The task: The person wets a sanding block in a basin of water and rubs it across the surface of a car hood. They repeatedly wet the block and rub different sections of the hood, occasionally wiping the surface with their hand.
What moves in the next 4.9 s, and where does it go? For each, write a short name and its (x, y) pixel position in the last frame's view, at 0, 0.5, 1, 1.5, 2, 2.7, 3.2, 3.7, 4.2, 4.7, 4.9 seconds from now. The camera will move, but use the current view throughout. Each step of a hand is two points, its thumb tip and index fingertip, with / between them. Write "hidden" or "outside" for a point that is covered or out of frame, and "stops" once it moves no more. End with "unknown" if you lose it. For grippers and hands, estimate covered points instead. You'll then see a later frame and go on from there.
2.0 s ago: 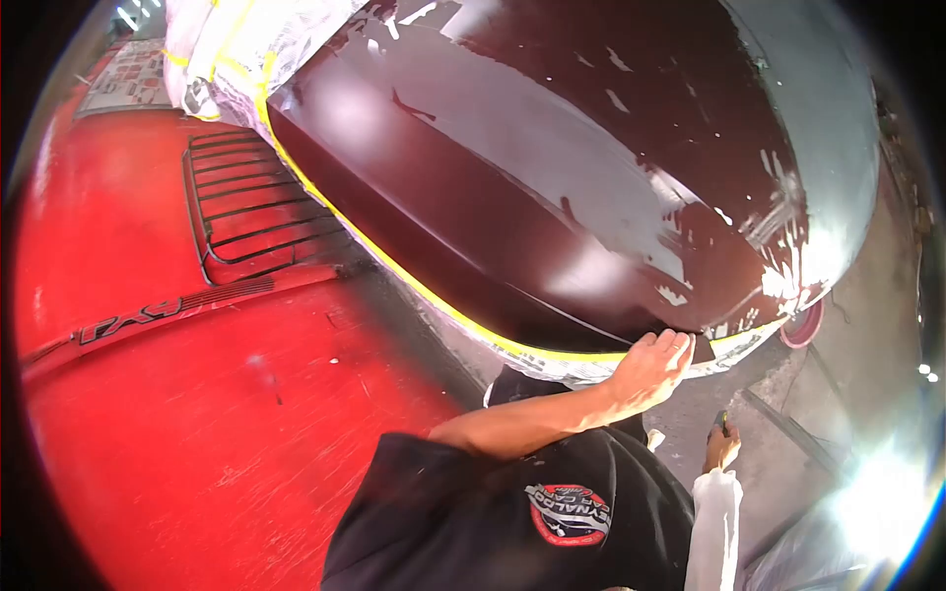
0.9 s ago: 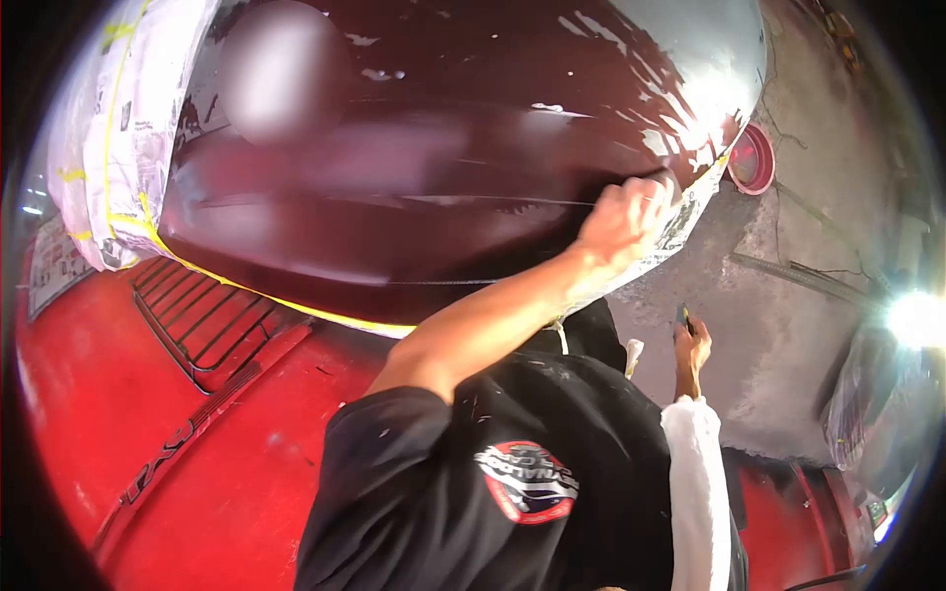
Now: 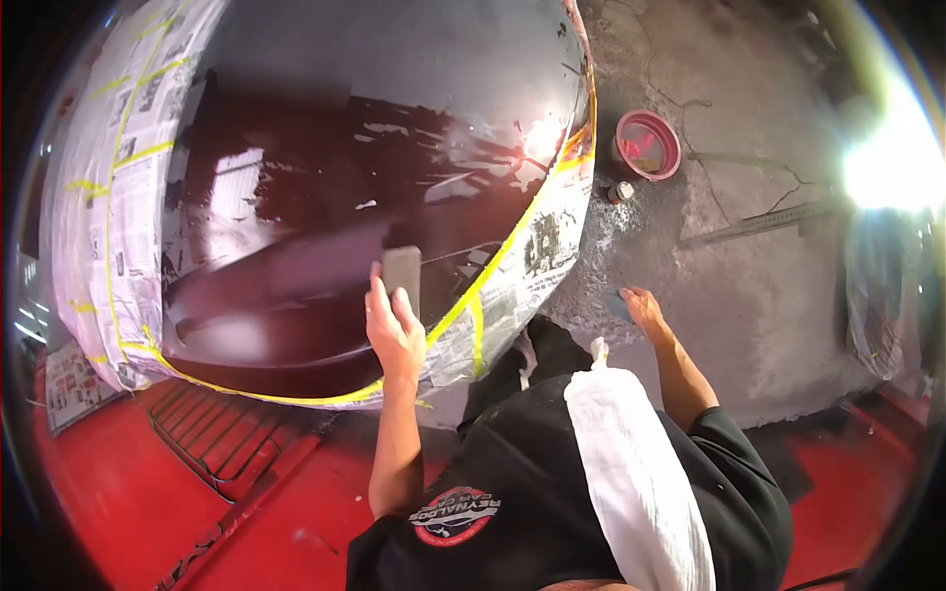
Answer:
gray rectangular rubber squeegee: (402, 278) (371, 173) (360, 169) stops
sandpaper-wrapped yellow sanding block: (619, 306) (652, 323) (598, 63) (565, 43) stops
left hand: (399, 284)/(378, 260) (370, 177)/(333, 166) (366, 183)/(336, 164) unknown
right hand: (623, 289)/(623, 291) (638, 318)/(651, 310) (584, 74)/(584, 43) (549, 52)/(549, 35) (548, 50)/(549, 37) stops

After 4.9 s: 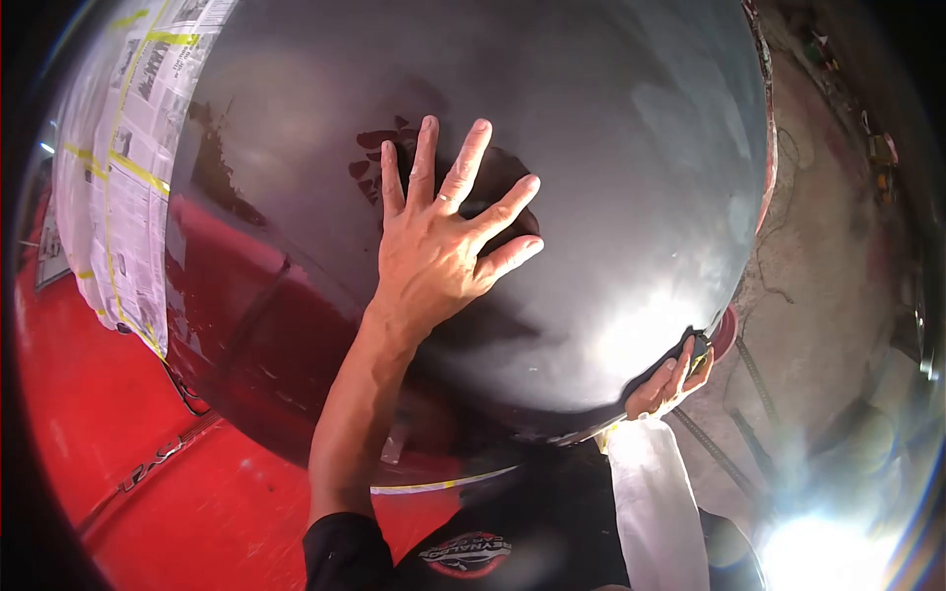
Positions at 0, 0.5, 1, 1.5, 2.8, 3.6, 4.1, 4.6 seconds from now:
sandpaper-wrapped yellow sanding block: (696, 352) (696, 354) (697, 354) (585, 229) (551, 237) (540, 193) (511, 173) (530, 232)
left hand: (526, 239)/(527, 182) (357, 219)/(375, 227) (531, 249)/(482, 159) (425, 257)/(412, 226) (273, 155)/(217, 144) unknown
right hand: (672, 361)/(690, 337) (676, 360)/(692, 334) (681, 358)/(711, 337) (601, 251)/(598, 212) (553, 241)/(540, 221) (543, 221)/(532, 195) (522, 207)/(503, 181) (533, 228)/(512, 204)

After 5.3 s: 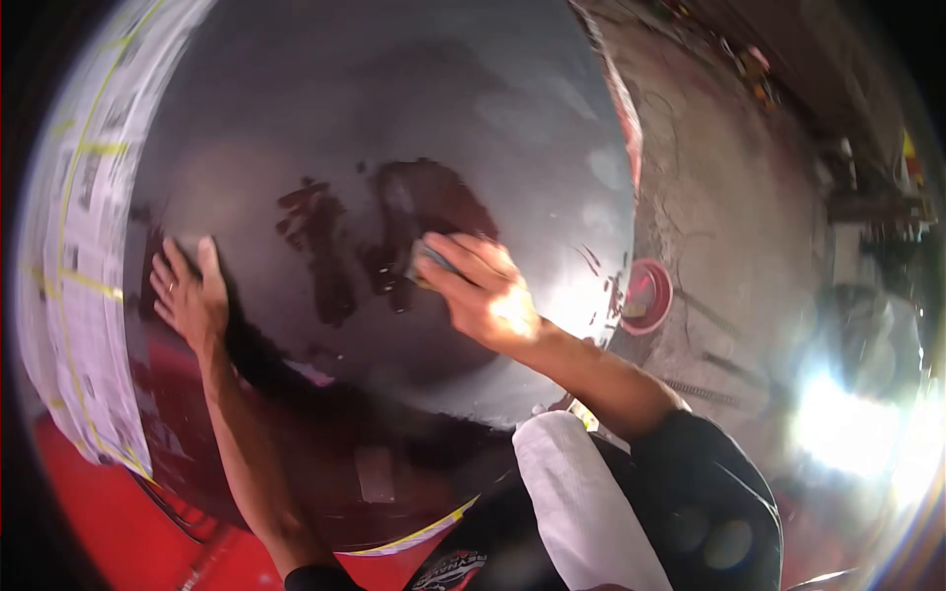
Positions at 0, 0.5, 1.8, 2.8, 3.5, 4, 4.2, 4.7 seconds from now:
sandpaper-wrapped yellow sanding block: (426, 264) (493, 308) (525, 214) (527, 230) (602, 150) (655, 222) (631, 223) (595, 146)
left hand: (205, 240)/(163, 236) (403, 176)/(359, 122) (438, 171)/(403, 120) (442, 172)/(409, 119) (429, 174)/(396, 125) (421, 177)/(396, 124) (424, 175)/(397, 125) (430, 166)/(402, 125)
right hand: (446, 271)/(421, 246) (506, 331)/(507, 305) (532, 216)/(520, 200) (540, 252)/(536, 216) (607, 178)/(590, 147) (645, 236)/(639, 208) (626, 238)/(643, 212) (602, 164)/(601, 138)

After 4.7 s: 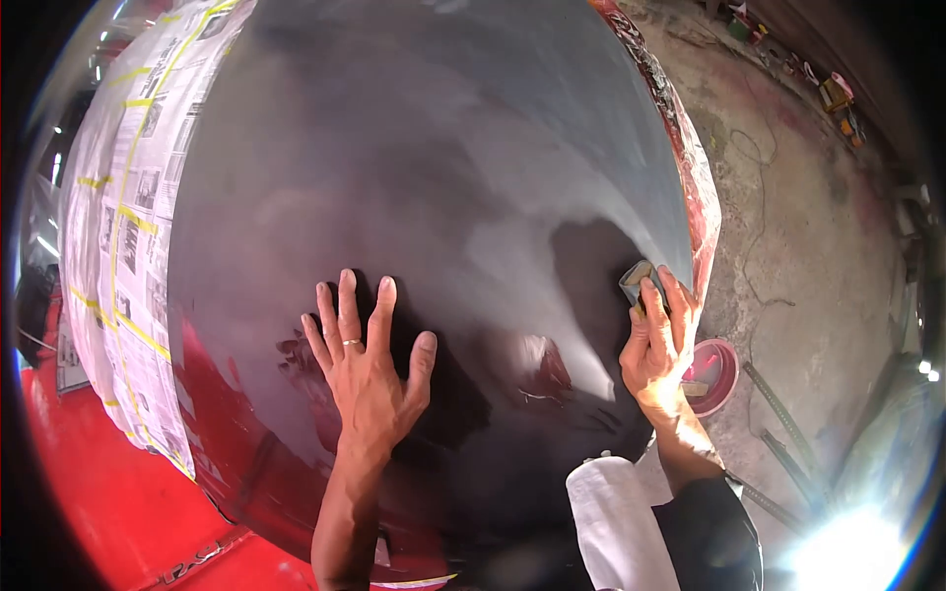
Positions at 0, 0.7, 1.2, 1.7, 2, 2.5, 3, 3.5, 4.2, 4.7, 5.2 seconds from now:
sandpaper-wrapped yellow sanding block: (643, 285) (649, 280) (650, 276) (689, 306) (699, 443) (680, 431) (665, 421) (683, 427) (563, 220) (528, 187) (545, 234)
left hand: (419, 327)/(386, 277) (462, 165)/(504, 133) (444, 281)/(489, 242) (419, 324)/(361, 270) (387, 304)/(342, 248) (439, 320)/(409, 266) (446, 320)/(423, 270) (399, 341)/(361, 296) (433, 347)/(374, 293) (332, 242)/(280, 203) (328, 240)/(278, 201)
right hand: (649, 308)/(651, 278) (655, 300)/(657, 269) (652, 299)/(658, 266) (670, 329)/(691, 305) (700, 433)/(708, 425) (692, 372)/(692, 368) (668, 425)/(672, 415) (677, 420)/(683, 413) (572, 242)/(563, 207) (552, 219)/(530, 188) (557, 234)/(532, 205)

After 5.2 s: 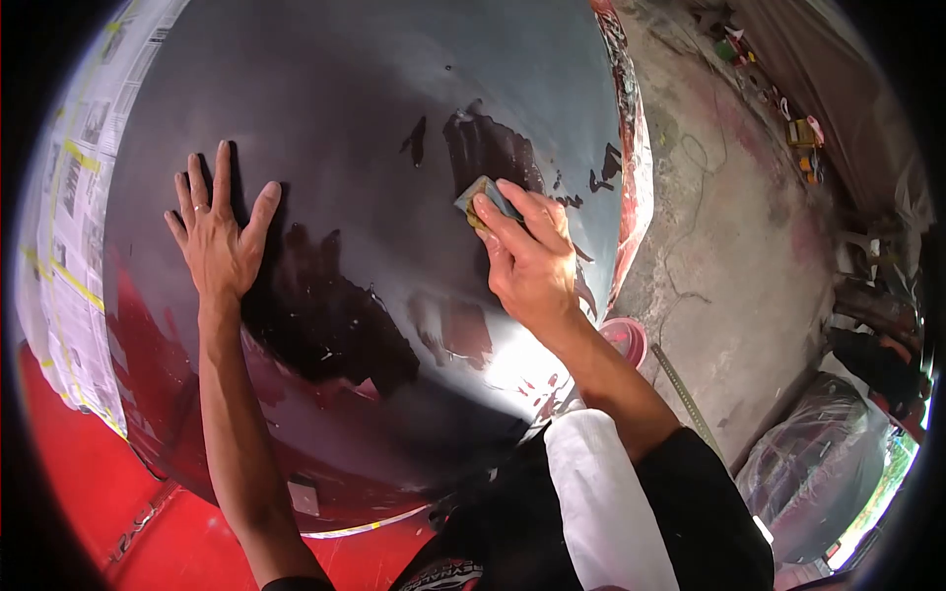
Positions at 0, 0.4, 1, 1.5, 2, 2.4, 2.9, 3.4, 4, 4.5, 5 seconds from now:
sandpaper-wrapped yellow sanding block: (483, 204) (469, 127) (437, 116) (443, 187) (407, 144) (461, 156) (478, 188) (467, 109) (466, 100) (484, 158) (461, 206)
right hand: (495, 205)/(477, 174) (480, 164)/(471, 136) (448, 146)/(433, 121) (451, 186)/(432, 155) (423, 158)/(400, 135) (468, 167)/(451, 140) (491, 183)/(476, 153) (476, 140)/(463, 114) (474, 136)/(468, 101) (485, 186)/(480, 158) (476, 200)/(460, 171)

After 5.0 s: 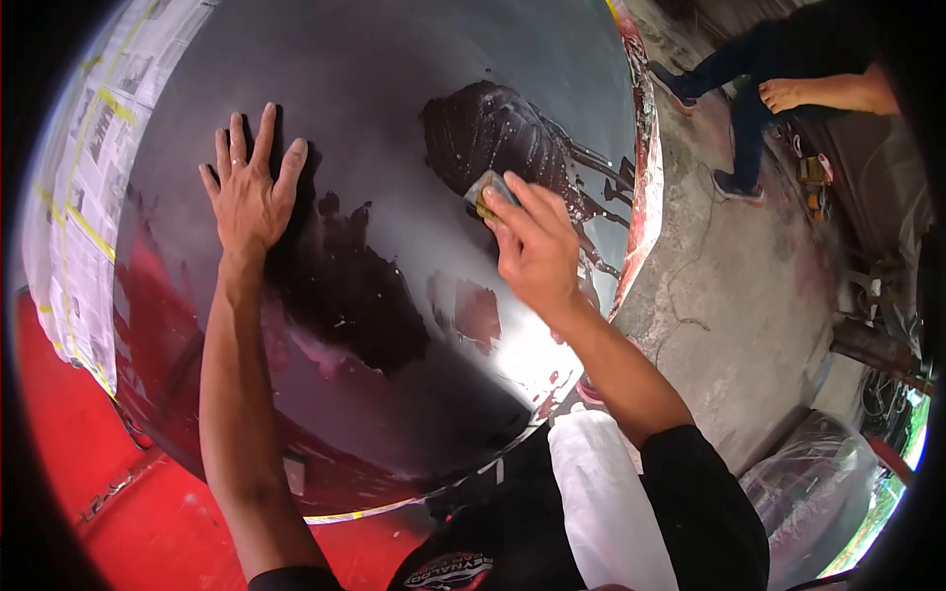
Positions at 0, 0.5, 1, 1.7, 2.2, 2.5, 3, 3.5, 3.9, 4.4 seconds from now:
sandpaper-wrapped yellow sanding block: (491, 197) (519, 146) (514, 130) (482, 111) (480, 107) (491, 124) (493, 136) (488, 133) (489, 132) (500, 128)
right hand: (504, 193)/(494, 164) (511, 176)/(508, 148) (509, 151)/(508, 125) (479, 145)/(471, 119) (473, 140)/(469, 113) (479, 152)/(470, 125) (486, 154)/(483, 128) (486, 150)/(482, 124) (487, 150)/(483, 122) (492, 154)/(494, 121)

